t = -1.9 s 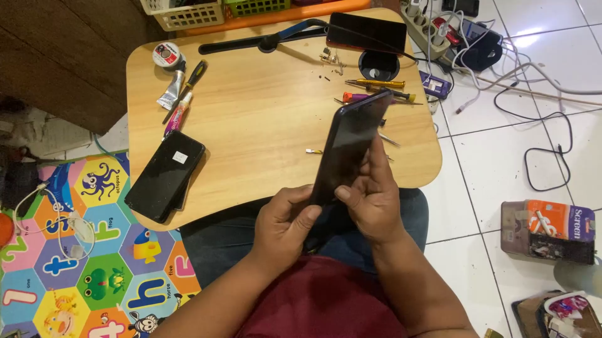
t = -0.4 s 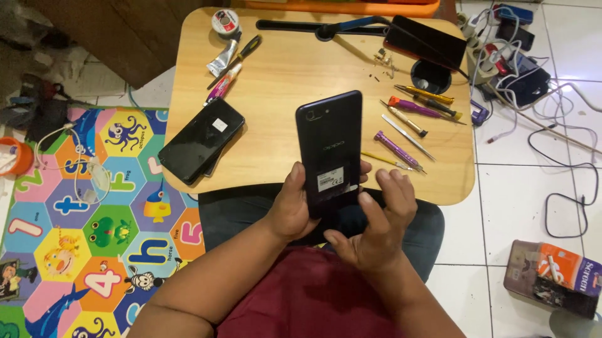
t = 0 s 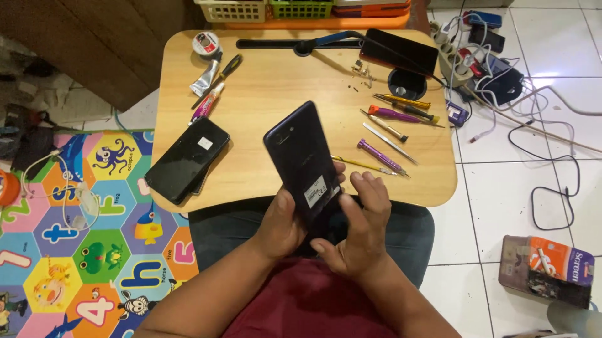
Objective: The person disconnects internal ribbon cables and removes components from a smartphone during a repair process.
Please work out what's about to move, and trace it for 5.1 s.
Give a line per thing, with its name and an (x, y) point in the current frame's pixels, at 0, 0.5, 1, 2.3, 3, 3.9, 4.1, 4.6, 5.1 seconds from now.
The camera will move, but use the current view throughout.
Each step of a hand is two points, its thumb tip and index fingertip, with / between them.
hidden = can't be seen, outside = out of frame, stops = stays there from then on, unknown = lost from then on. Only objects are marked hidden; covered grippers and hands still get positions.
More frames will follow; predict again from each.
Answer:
dark purple Oppo smartphone: (305, 171) (312, 183) (293, 170) (298, 166) (298, 166) (316, 174) (327, 178) (340, 166) (341, 172)
left hand: (279, 192)/(327, 160) (324, 228)/(322, 159) (280, 200)/(305, 146) (271, 185)/(314, 146) (271, 183)/(318, 153) (323, 201)/(321, 153) (321, 181)/(319, 152) (310, 176)/(323, 159) (307, 176)/(320, 159)
right hand: (308, 242)/(340, 193) (349, 245)/(347, 186) (338, 244)/(335, 195) (327, 234)/(342, 189) (328, 233)/(341, 189) (320, 234)/(342, 192) (349, 218)/(343, 195) (371, 205)/(361, 185) (368, 207)/(362, 192)

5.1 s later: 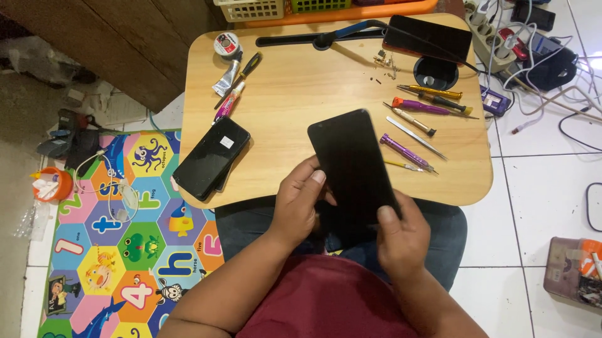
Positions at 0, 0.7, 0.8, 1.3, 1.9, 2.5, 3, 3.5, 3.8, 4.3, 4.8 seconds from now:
dark purple Oppo smartphone: (354, 169) (340, 182) (340, 182) (338, 183) (332, 179) (336, 184) (335, 185) (333, 182) (328, 176) (326, 168) (334, 173)
left hand: (319, 174)/(333, 155) (340, 197)/(326, 143) (340, 197)/(326, 143) (337, 198)/(325, 143) (315, 168)/(319, 140) (321, 174)/(323, 146) (320, 173)/(324, 146) (317, 172)/(320, 145) (310, 169)/(310, 141) (308, 165)/(306, 140) (324, 176)/(300, 131)
right hand: (382, 206)/(377, 190) (354, 218)/(359, 194) (354, 217)/(359, 195) (353, 216)/(357, 194) (376, 231)/(363, 192) (379, 229)/(365, 184) (376, 233)/(364, 190) (371, 232)/(362, 190) (358, 233)/(359, 184) (351, 232)/(358, 182) (374, 214)/(353, 168)

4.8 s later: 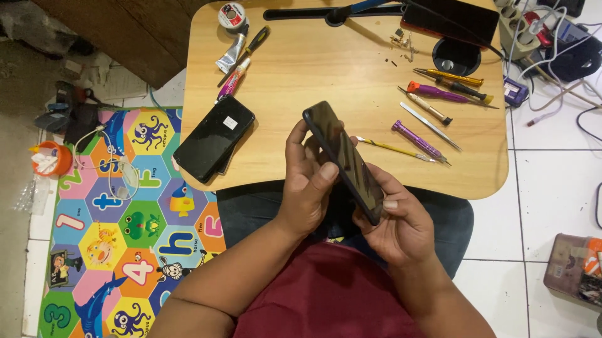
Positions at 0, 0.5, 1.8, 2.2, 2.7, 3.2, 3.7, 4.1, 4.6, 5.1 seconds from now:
dark purple Oppo smartphone: (345, 162) (346, 162) (357, 187) (350, 188) (352, 189) (353, 187) (353, 188) (349, 164) (346, 160) (343, 169)
left hand: (336, 166)/(310, 115) (340, 166)/(301, 113) (310, 169)/(311, 147) (302, 177)/(316, 153) (309, 183)/(323, 161) (314, 183)/(329, 158) (314, 188)/(329, 163) (317, 164)/(297, 114) (334, 193)/(312, 147) (336, 214)/(308, 159)
right hand: (386, 207)/(365, 157) (387, 212)/(373, 162) (402, 187)/(381, 200) (392, 187)/(402, 169) (393, 190)/(398, 169) (392, 188)/(397, 171) (391, 192)/(413, 155) (393, 184)/(395, 193) (355, 215)/(355, 190) (355, 223)/(358, 203)

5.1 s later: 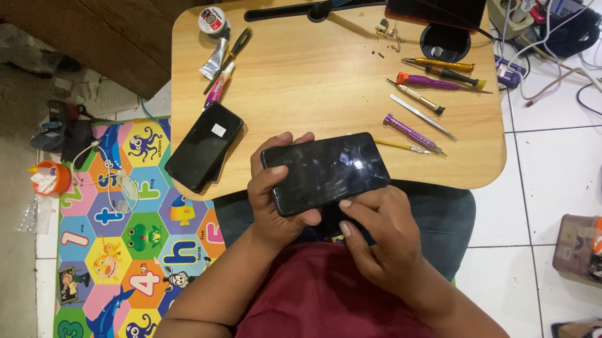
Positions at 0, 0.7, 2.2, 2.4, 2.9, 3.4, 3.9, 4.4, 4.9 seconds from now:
dark purple Oppo smartphone: (325, 174) (325, 173) (338, 185) (339, 186) (342, 178) (338, 181) stops
left hand: (320, 222)/(285, 169) (321, 219)/(284, 169) (330, 192)/(306, 133) (332, 194)/(305, 131) (324, 194)/(337, 193) (323, 192)/(334, 187) (327, 197)/(338, 200) (320, 196)/(335, 199) (325, 197)/(299, 128)
right hand: (344, 226)/(343, 207) (338, 227)/(342, 202) (359, 191)/(335, 176) (359, 191)/(335, 176) (360, 194)/(355, 168) (357, 194)/(343, 174) (357, 195)/(340, 178) (354, 194)/(343, 170) (361, 191)/(344, 174)

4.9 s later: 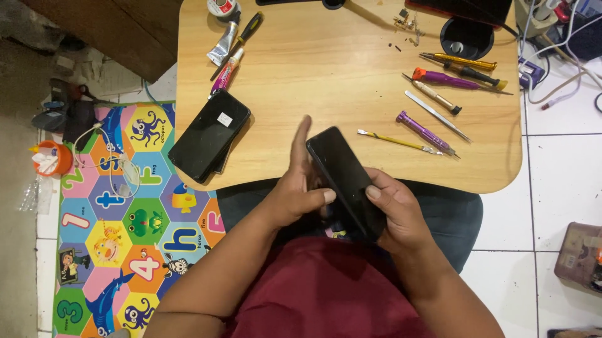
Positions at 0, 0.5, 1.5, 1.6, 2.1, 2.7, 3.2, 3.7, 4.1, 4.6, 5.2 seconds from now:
dark purple Oppo smartphone: (346, 183) (320, 181) (300, 147) (300, 148) (302, 151) (300, 150) (300, 150) (300, 151) (306, 148) (314, 147) (316, 149)
yellow pry tool with metal tips: (400, 143) (400, 143) (386, 150) (367, 162) (339, 171) (343, 176) (349, 180) (345, 173) (350, 160) (355, 161) (354, 167)
left hand: (333, 196)/(309, 122) (310, 190)/(288, 141) (294, 161)/(258, 139) (298, 163)/(259, 139) (304, 170)/(266, 142) (302, 168)/(265, 140) (303, 168)/(265, 140) (302, 167)/(268, 139) (276, 156)/(274, 137) (282, 165)/(283, 135) (290, 171)/(285, 142)
right hand: (370, 191)/(353, 171) (373, 173)/(376, 158) (393, 158)/(387, 150) (369, 173)/(364, 156) (342, 175)/(316, 163) (345, 182)/(319, 167) (347, 184)/(326, 171) (347, 172)/(343, 151) (350, 154)/(349, 144) (365, 151)/(358, 141) (362, 151)/(356, 147)

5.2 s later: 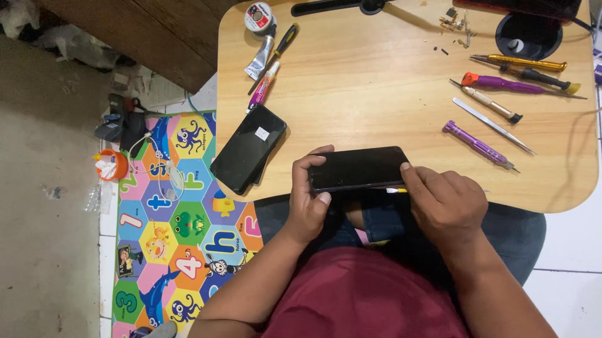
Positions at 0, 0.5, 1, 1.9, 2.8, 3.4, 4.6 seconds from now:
yellow pry tool with metal tips: (403, 191) (404, 190) (408, 187) (415, 174) (377, 207) (357, 212) hidden
left hand: (330, 195)/(324, 161) (334, 197)/(326, 165) (333, 195)/(325, 163) (343, 196)/(326, 167) (349, 209)/(331, 174) (351, 214)/(334, 178) (350, 204)/(331, 165)
right hand: (412, 170)/(404, 166) (410, 169)/(406, 165) (414, 169)/(409, 163) (415, 161)/(410, 153) (386, 205)/(374, 197) (376, 205)/(361, 201) (377, 186)/(356, 184)

